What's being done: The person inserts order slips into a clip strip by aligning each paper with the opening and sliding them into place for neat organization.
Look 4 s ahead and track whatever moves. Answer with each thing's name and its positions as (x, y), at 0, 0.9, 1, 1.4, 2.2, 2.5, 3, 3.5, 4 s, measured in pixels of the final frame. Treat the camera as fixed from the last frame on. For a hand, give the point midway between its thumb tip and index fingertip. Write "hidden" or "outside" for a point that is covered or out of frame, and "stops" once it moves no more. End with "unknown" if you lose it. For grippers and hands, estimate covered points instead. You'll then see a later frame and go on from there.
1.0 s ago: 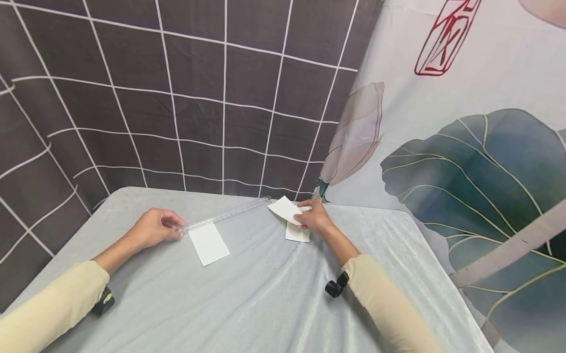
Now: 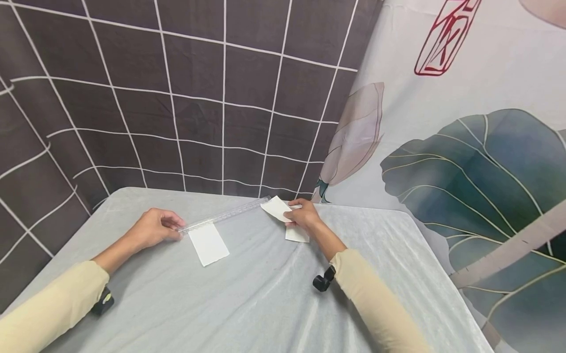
white paper slip: (277, 209) (274, 209) (273, 209) (270, 211) (264, 214) (262, 216) (258, 218) (254, 219) (249, 221)
right hand: (290, 211) (285, 211) (284, 211) (280, 213) (274, 215) (273, 215) (268, 216) (264, 218) (259, 219)

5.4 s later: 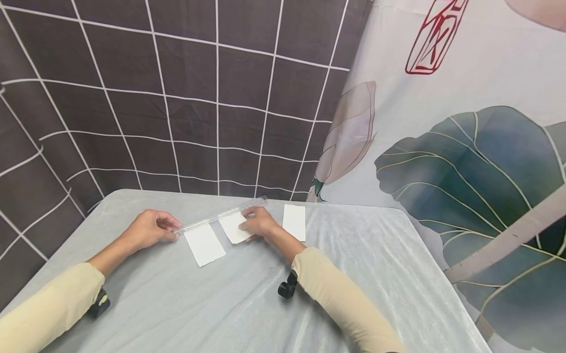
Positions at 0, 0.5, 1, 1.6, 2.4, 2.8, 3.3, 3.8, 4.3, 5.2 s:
right hand: (243, 223) (239, 224) (242, 225) (252, 223) (273, 222) (284, 223) (298, 225) (304, 223) (303, 226) (300, 215)

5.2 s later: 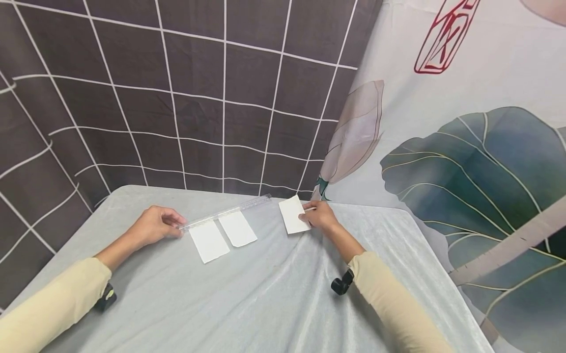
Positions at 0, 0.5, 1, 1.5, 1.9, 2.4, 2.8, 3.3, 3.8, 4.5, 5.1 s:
white paper slip: (294, 215) (286, 214) (281, 212) (279, 212) (275, 212) (270, 214) (265, 217) (262, 218) (262, 221) (262, 221) (264, 227)
right hand: (305, 214) (297, 211) (292, 210) (289, 209) (286, 209) (279, 209) (274, 210) (270, 212) (275, 201) (272, 198) (276, 204)

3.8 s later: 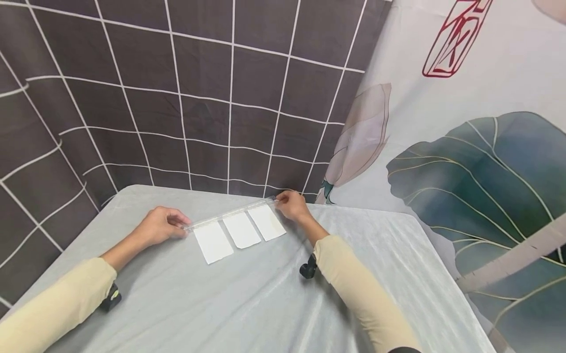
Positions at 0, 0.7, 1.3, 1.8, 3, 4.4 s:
clear plastic clip strip: (232, 213) (231, 214) (235, 215) (252, 211) (280, 207) hidden
white paper slip: (213, 241) (213, 241) (211, 242) (225, 233) (253, 224) hidden
white paper slip: (241, 229) (241, 229) (240, 233) (255, 231) (281, 226) hidden
white paper slip: (266, 223) (266, 223) (268, 229) (282, 232) (307, 230) hidden
left hand: (189, 233) (189, 232) (190, 230) (210, 217) (242, 207) unknown
right hand: (280, 203) (276, 200) (280, 206) (299, 210) (325, 212) unknown

